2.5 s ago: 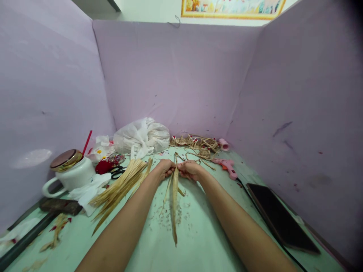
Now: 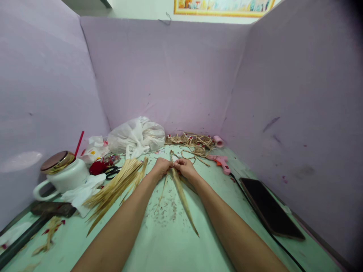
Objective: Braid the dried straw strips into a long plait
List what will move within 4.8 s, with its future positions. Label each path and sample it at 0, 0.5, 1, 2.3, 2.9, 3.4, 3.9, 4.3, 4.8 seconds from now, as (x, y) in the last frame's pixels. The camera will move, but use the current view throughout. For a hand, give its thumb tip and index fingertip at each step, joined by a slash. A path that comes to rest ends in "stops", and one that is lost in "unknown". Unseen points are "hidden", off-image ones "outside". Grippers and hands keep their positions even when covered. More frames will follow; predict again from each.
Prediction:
split dried straw strip: hidden (205, 152) hidden (193, 187) stops
right hand: (173, 164)/(175, 166) (215, 126)/(214, 129) unknown

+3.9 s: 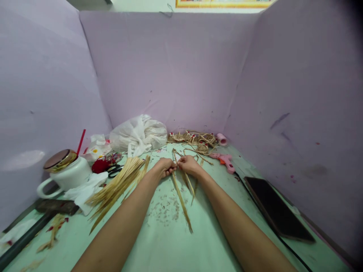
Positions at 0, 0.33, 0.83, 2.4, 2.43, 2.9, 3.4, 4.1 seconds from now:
left hand: (176, 166)/(176, 168) (176, 167)/(174, 166) (174, 165)/(172, 166) (178, 174)/(178, 174) (178, 174)/(178, 174) (176, 165)/(177, 167) (177, 169)/(175, 168) (175, 166)/(171, 167)

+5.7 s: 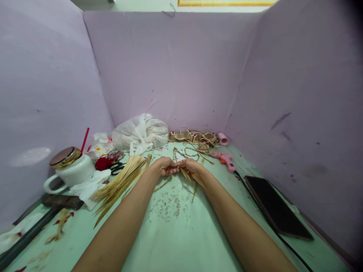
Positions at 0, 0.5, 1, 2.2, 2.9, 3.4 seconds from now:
split dried straw strip: (197, 185) (197, 185) (197, 185) (198, 179) (197, 182) (193, 179)
right hand: (177, 167)/(178, 168) (180, 168)/(181, 168) (178, 171)/(177, 173) (202, 163)/(205, 164) (188, 173)/(181, 170) (180, 168)/(179, 169)

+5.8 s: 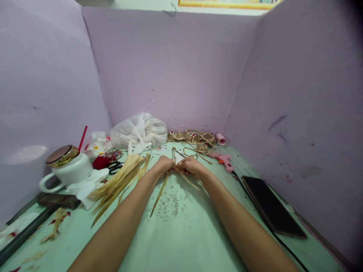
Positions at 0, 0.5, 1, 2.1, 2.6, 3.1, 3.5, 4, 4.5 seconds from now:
left hand: (176, 169)/(174, 169) (174, 168)/(173, 169) (175, 168)/(174, 169) (173, 170)/(174, 172) (181, 175)/(178, 169) unknown
right hand: (179, 168)/(178, 169) (178, 169)/(177, 167) (178, 169)/(179, 169) (176, 170)/(180, 169) (178, 169)/(182, 167) (178, 167)/(179, 168) (177, 170)/(177, 171) (182, 169)/(183, 171) (175, 176)/(176, 178)

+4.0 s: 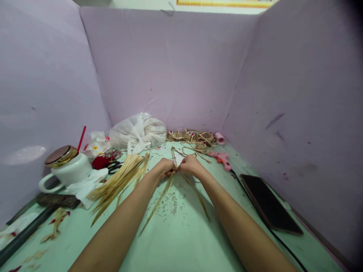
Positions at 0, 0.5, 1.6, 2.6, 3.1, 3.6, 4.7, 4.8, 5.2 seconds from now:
left hand: (177, 171)/(175, 171) (174, 170)/(169, 170) (174, 173)/(171, 171) (174, 170)/(175, 171) (176, 173)/(175, 174) (175, 171)/(173, 170) (174, 172)/(172, 171) (173, 172)/(171, 173) (167, 162)/(166, 163)
right hand: (181, 168)/(182, 170) (174, 175)/(175, 177) (175, 170)/(177, 171) (176, 170)/(176, 171) (177, 173)/(177, 173) (178, 174)/(178, 175) (176, 170)/(178, 171) stops

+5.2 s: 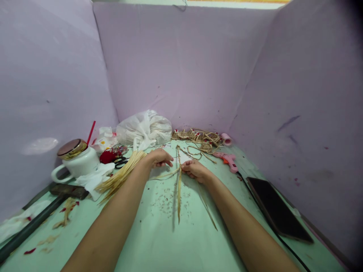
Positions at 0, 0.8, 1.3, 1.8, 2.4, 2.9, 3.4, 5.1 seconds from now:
long dried straw strip: hidden (141, 176) (161, 182) (163, 184) (164, 198) hidden hidden hidden
left hand: (172, 159)/(171, 161) (149, 158)/(149, 158) (173, 172)/(173, 173) (177, 170)/(173, 172) (183, 168)/(177, 170) (180, 170)/(177, 171) (180, 170)/(181, 172) (181, 170)/(178, 169)

